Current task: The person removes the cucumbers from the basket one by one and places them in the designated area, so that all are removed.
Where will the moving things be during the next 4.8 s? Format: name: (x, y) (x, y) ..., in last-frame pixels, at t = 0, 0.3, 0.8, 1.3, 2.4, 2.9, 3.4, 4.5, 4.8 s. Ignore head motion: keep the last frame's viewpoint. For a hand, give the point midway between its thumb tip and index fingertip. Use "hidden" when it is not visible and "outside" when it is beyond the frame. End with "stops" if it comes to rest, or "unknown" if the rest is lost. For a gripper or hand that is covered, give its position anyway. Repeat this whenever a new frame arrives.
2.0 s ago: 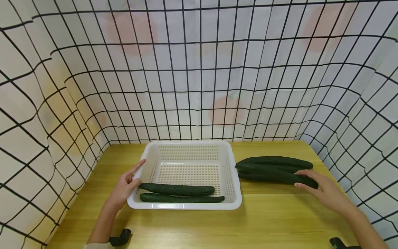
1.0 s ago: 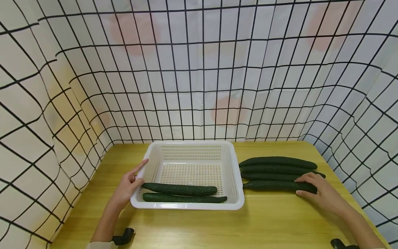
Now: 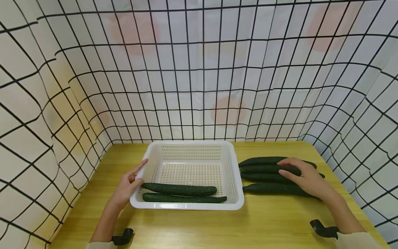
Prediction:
tapered dark green cucumber: (180, 190) (180, 190) (180, 190) (180, 190) (180, 190) (184, 191) (189, 190) (190, 180) (204, 171)
right hand: (281, 168) (262, 163) (230, 162) (209, 169) (195, 187) (197, 193) (199, 189) (199, 179) (212, 171)

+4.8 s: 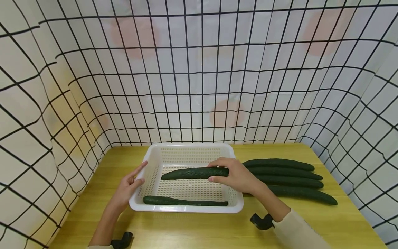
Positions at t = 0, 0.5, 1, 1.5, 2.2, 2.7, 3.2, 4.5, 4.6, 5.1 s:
tapered dark green cucumber: (203, 173) (230, 171) (254, 172) (277, 177) (285, 191) (284, 198) stops
right hand: (211, 173) (237, 172) (261, 172) (284, 176) (292, 192) (290, 197) (289, 198) (284, 188) (281, 186) (255, 170)

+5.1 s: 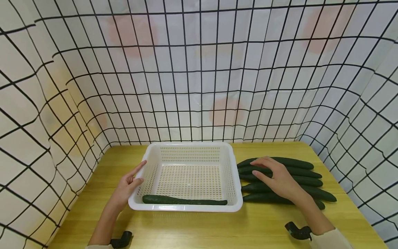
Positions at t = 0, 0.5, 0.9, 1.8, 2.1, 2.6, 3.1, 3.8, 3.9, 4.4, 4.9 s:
thin-necked dark green cucumber: (185, 202) (185, 202) (185, 202) (185, 202) (185, 202) (185, 202) (187, 201) (190, 195) (192, 191) (197, 179) (218, 174)
right hand: (254, 168) (227, 167) (208, 173) (194, 189) (194, 195) (197, 203) (198, 202) (195, 195) (195, 192) (204, 179) (224, 175)

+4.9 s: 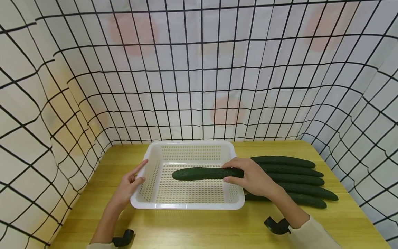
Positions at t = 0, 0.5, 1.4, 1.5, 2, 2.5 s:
thin-necked dark green cucumber: (220, 173) (252, 173) (299, 190) (299, 197) (295, 209) (294, 206)
right hand: (225, 174) (255, 173) (303, 192) (304, 197) (299, 208) (297, 206)

